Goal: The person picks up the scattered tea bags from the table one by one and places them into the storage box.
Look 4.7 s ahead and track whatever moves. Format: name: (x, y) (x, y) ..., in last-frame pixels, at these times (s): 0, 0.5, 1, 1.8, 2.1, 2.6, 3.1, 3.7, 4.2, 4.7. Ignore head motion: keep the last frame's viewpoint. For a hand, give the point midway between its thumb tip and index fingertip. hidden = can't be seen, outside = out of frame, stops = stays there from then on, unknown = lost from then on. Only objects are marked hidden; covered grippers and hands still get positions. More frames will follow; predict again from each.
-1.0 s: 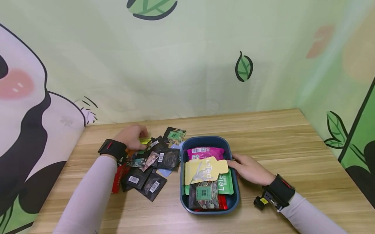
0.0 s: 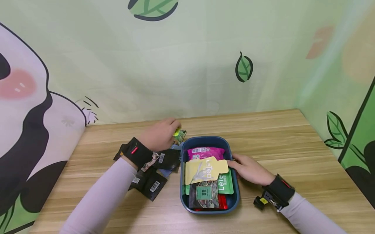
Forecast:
small yellow-green tea bag: (177, 133) (207, 147) (194, 148) stops
floral tea bag with orange label: (129, 152) (129, 152) (129, 152) (129, 152) (128, 151) (132, 148) (177, 142) (216, 144) (198, 154) (198, 154)
left hand: (176, 130) (209, 145) (176, 139) (135, 145) (134, 149) (136, 147) (179, 141) (211, 144) (195, 150) (143, 159)

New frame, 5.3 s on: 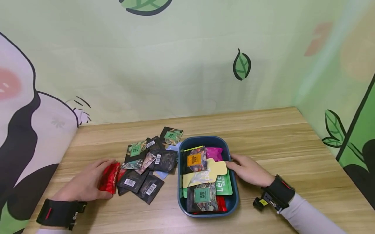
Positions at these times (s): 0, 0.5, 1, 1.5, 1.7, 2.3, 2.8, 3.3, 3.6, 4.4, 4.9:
shiny red foil tea bag: (109, 178) (111, 176) (143, 171) (189, 174) (193, 177) (194, 191) stops
black tea bag with green label: (136, 150) (136, 150) (136, 150) (136, 150) (136, 150) (136, 150) (136, 150) (136, 148) (148, 143) (195, 171) (193, 167)
left hand: (120, 173) (120, 172) (151, 166) (191, 168) (199, 170) (158, 142) (142, 144) (142, 146) (155, 142) (200, 167) (183, 159)

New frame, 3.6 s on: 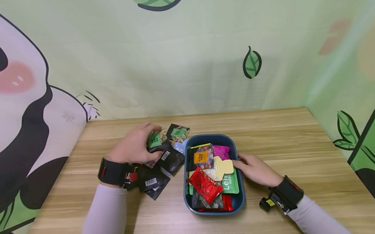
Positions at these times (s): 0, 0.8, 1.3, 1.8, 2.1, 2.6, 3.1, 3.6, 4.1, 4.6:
black tea bag with green label: (156, 140) (201, 168) (198, 156) stops
black tea bag with teal label: (143, 156) (143, 156) (143, 156) (143, 156) (143, 156) (143, 152) (171, 152) (198, 175) stops
left hand: (162, 139) (207, 166) (190, 156) (153, 139) (150, 145) (150, 149) (177, 149) (204, 172) (198, 164) (173, 146)

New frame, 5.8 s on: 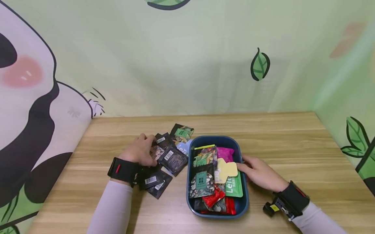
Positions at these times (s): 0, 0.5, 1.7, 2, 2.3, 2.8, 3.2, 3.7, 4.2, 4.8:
pink floral tea bag with beige label: (157, 153) (173, 150) (204, 195) stops
black tea bag with barcode: (150, 177) (150, 177) (150, 177) (150, 177) (150, 177) (152, 178) (154, 177) (164, 174) (204, 157) (206, 153)
left hand: (156, 148) (171, 146) (207, 179) (183, 165) (165, 166) (156, 168) (156, 170) (169, 169) (204, 152) (196, 152)

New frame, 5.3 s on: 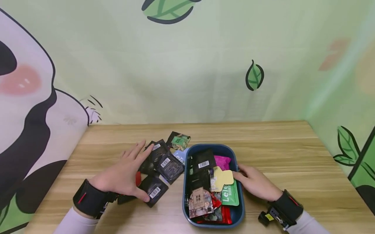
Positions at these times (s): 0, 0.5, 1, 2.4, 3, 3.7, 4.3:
red and black tea bag: (136, 181) (136, 181) (130, 185) (221, 181) (225, 180) stops
left hand: (154, 166) (139, 176) (136, 184) (216, 177) (216, 174) unknown

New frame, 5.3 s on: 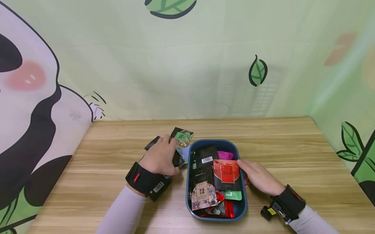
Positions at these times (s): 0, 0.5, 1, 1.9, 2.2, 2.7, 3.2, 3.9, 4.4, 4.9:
glossy black tea bag with barcode: (178, 159) (211, 184) (226, 199) (217, 199) stops
black tea bag with barcode: (165, 147) (165, 147) (165, 147) (165, 147) (165, 147) (168, 149) (168, 150) (195, 153) (210, 168) (204, 171)
left hand: (177, 152) (210, 170) (226, 185) (186, 146) (171, 140) (170, 146) (168, 148) (195, 149) (212, 161) (192, 146)

